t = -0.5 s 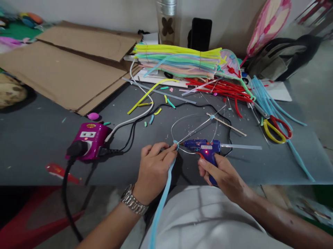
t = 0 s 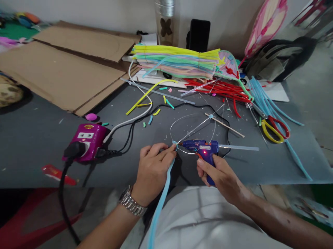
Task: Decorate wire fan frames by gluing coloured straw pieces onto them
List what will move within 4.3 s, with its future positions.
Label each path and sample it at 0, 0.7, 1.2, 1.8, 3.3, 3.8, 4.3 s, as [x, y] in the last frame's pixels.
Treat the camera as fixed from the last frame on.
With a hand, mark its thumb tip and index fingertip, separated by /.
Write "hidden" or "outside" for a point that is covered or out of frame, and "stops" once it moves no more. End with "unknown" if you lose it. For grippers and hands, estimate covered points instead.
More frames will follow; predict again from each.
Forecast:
blue hot glue gun: [205, 149] [205, 150] [207, 149] [204, 151] [200, 164] [197, 168] [193, 173]
right hand: [197, 158]/[202, 172] [196, 159]/[202, 172] [197, 159]/[204, 173] [196, 162]/[201, 172] [197, 172]/[202, 176] [199, 174]/[202, 179] [199, 174]/[201, 179]

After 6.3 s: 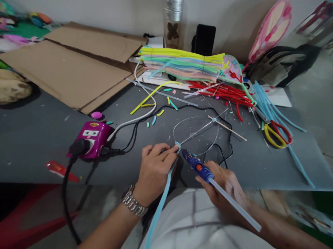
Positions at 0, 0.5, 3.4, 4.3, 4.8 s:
blue hot glue gun: [200, 168] [206, 155] hidden [281, 163] [273, 165]
light blue pipe cleaner: [164, 195] [164, 194] [164, 194] [159, 173] [148, 183]
left hand: [177, 157]/[179, 158] [176, 156]/[178, 158] [176, 156]/[178, 159] [175, 154]/[182, 149] [176, 154]/[181, 150]
right hand: [202, 174]/[204, 180] [202, 166]/[202, 166] unknown

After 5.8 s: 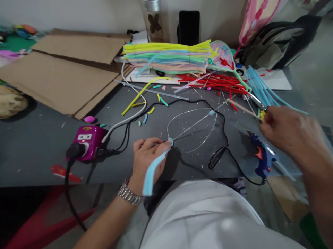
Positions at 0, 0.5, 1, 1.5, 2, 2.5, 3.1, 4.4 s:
thin wooden stick: [247, 111] [230, 109] [190, 126] [187, 128] [188, 131] [198, 140] [195, 172] [200, 129]
light blue pipe cleaner: [154, 165] [167, 164] [159, 161] [158, 157] [166, 101] [175, 96] [197, 102] [198, 106]
left hand: [167, 148]/[171, 144] [168, 148]/[171, 144] [168, 148]/[171, 145] [168, 146]/[171, 145] [170, 138]/[170, 140] [171, 137]/[169, 139] [173, 135]/[170, 140] [174, 133]/[173, 139]
right hand: [261, 122]/[262, 123] [204, 132]/[206, 134] [181, 135]/[182, 143] [179, 135]/[178, 143] [181, 137]/[178, 144] [182, 142]/[178, 145] [181, 156]/[172, 157] [181, 138]/[181, 140]

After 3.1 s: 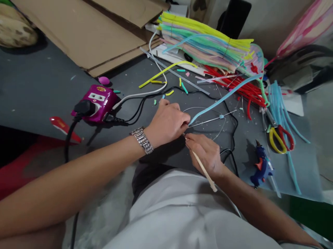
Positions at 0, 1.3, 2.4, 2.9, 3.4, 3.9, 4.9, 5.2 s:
thin wooden stick: [202, 165] [217, 126] [210, 129] [236, 139] [306, 143] [186, 139] stops
leaf-shaped wire fan frame: [205, 122] [204, 118] [205, 116] [203, 118] [203, 124] [200, 127] [202, 132] [202, 132]
light blue pipe cleaner: [223, 99] [223, 103] [222, 101] [206, 100] [200, 96] [212, 118] [215, 129] [215, 129]
left hand: [186, 124]/[182, 128] [188, 123]/[184, 128] [188, 124]/[184, 128] [186, 125]/[184, 127] [185, 130]/[181, 132] [182, 142]/[185, 140] [180, 157]/[188, 153] [181, 158]/[189, 152]
right hand: [191, 146]/[182, 144] [197, 129]/[195, 131] [193, 132]/[190, 135] [213, 139]/[207, 140] [281, 150]/[279, 148] [207, 139]/[196, 136] [203, 140]/[202, 142] [203, 139]/[202, 142]

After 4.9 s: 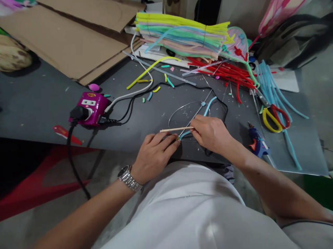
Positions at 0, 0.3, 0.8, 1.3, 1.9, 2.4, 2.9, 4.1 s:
thin wooden stick: [178, 129] [177, 128] [177, 127] [195, 116] outside outside outside hidden
leaf-shaped wire fan frame: [190, 121] [190, 121] [190, 119] [191, 122] [218, 109] [252, 27] hidden [209, 125]
light blue pipe cleaner: [203, 116] [203, 116] [205, 115] [201, 121] [222, 101] hidden hidden [221, 118]
left hand: [173, 147]/[180, 142] [174, 148]/[181, 142] [174, 146]/[182, 142] [172, 144]/[180, 141] [195, 120]/[201, 121] unknown
right hand: [193, 128]/[193, 131] [193, 128]/[193, 131] [193, 127]/[193, 130] [210, 122]/[206, 124] [306, 152]/[306, 146] outside outside unknown

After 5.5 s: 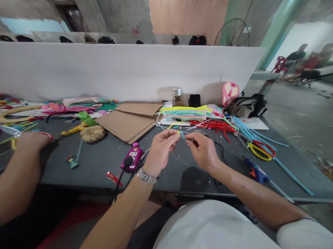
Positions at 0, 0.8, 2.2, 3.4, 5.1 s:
leaf-shaped wire fan frame: [185, 149] [195, 155] [205, 155] [189, 172] [172, 178]
light blue pipe cleaner: [183, 136] [192, 137] [202, 136] [187, 166] [173, 170]
left hand: [183, 135]/[179, 138] [193, 137]/[190, 135] [204, 137]/[198, 137] [189, 195]/[194, 197] [184, 199]/[182, 202]
right hand: [187, 141]/[183, 140] [197, 144]/[193, 143] [208, 142]/[202, 141] [206, 177]/[208, 183] [253, 144]/[268, 154]

